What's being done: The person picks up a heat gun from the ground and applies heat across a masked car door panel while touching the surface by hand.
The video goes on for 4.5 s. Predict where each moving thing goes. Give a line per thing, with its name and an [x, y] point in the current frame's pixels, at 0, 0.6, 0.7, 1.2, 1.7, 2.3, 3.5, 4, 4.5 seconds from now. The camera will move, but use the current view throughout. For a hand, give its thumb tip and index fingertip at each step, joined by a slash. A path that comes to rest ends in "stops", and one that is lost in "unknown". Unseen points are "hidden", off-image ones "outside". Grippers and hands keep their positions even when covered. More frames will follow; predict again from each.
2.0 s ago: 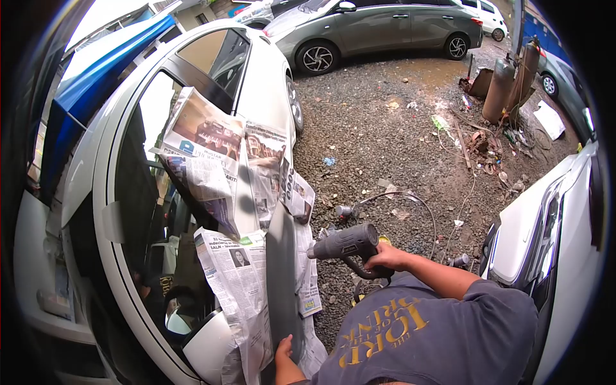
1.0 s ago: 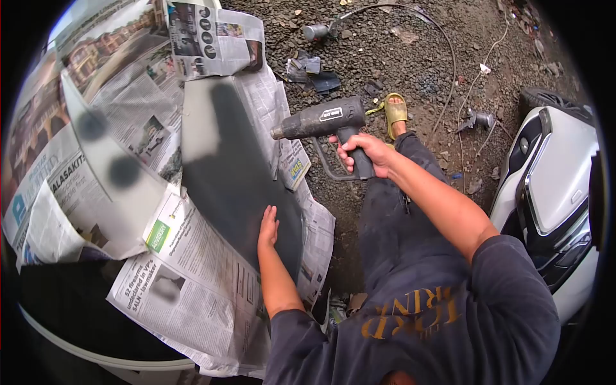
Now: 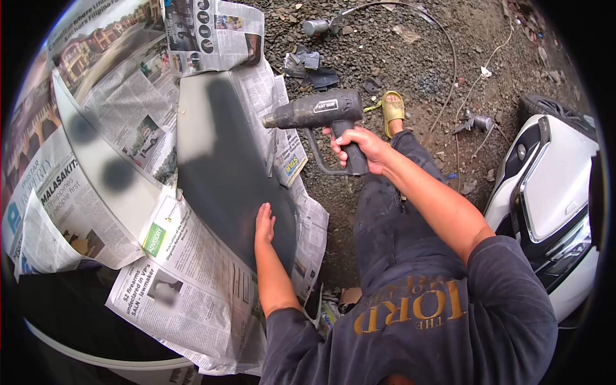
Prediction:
dark gray heat gun: [324, 110] [412, 126] [418, 138] [351, 174] [344, 187] [345, 191] [346, 191] [338, 210] [327, 251]
left hand: [267, 203]/[265, 204] [248, 136]/[242, 113] [240, 128]/[232, 105] unknown
right hand: [339, 139]/[327, 133] [414, 159]/[403, 144] [418, 169]/[408, 154] [356, 193]/[353, 192] [344, 204]/[345, 205] [346, 208]/[346, 208] [347, 208]/[348, 208] [337, 226]/[339, 225] [338, 269]/[334, 265]

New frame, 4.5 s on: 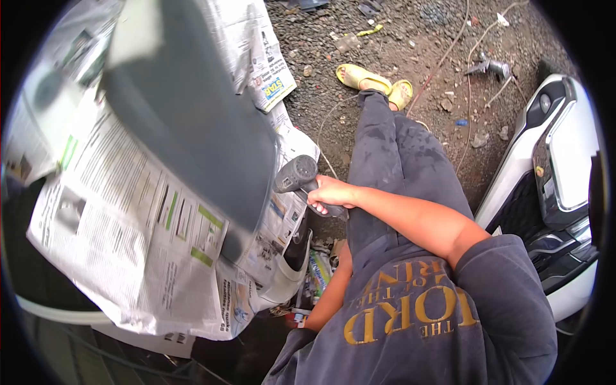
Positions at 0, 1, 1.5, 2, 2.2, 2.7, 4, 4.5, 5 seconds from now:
dark gray heat gun: [296, 175] [282, 309] [285, 313] [286, 311] [288, 288] [282, 236] [272, 245] [261, 250] [70, 259]
left hand: [365, 246]/[361, 234] [359, 229]/[360, 219] [352, 229]/[356, 222] [329, 224]/[338, 219] [284, 225]/[297, 217] [226, 243]/[252, 230] [233, 249]/[232, 239] [243, 243]/[241, 235] [327, 202]/[325, 193]
right hand: [310, 201]/[306, 196] [316, 298]/[296, 292] [319, 301]/[300, 297] [320, 301]/[300, 296] [324, 286]/[306, 276] [325, 251]/[302, 230] [312, 263]/[287, 235] [308, 268]/[280, 242] [188, 318]/[161, 275]

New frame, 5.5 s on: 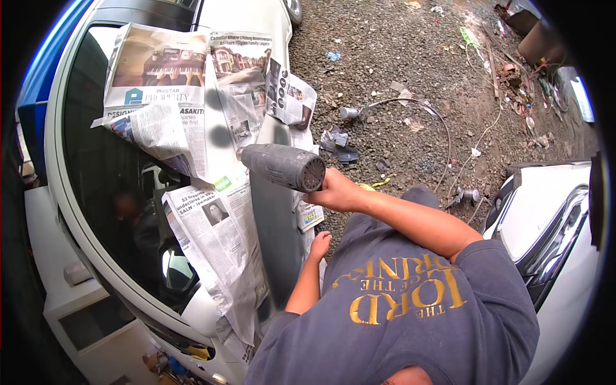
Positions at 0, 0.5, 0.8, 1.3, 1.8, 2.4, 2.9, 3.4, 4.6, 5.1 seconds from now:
dark gray heat gun: [285, 167] [277, 145] [277, 133] [280, 123] [281, 123] [316, 154] [326, 161] [332, 145] [338, 160] [336, 157]
left hand: [331, 236]/[330, 234] [333, 235]/[332, 236] [324, 226]/[325, 235] [326, 237]/[330, 229] [328, 237]/[332, 231] [324, 243]/[326, 236] [337, 256]/[337, 252] [336, 269]/[336, 266] stops
right hand: [307, 199]/[299, 185] [300, 176]/[293, 163] [296, 166]/[289, 154] [294, 158]/[289, 146] [296, 157]/[294, 148] [323, 173]/[323, 174] [329, 173]/[328, 176] [331, 154]/[330, 156] [336, 168]/[335, 170] [338, 169]/[336, 171]

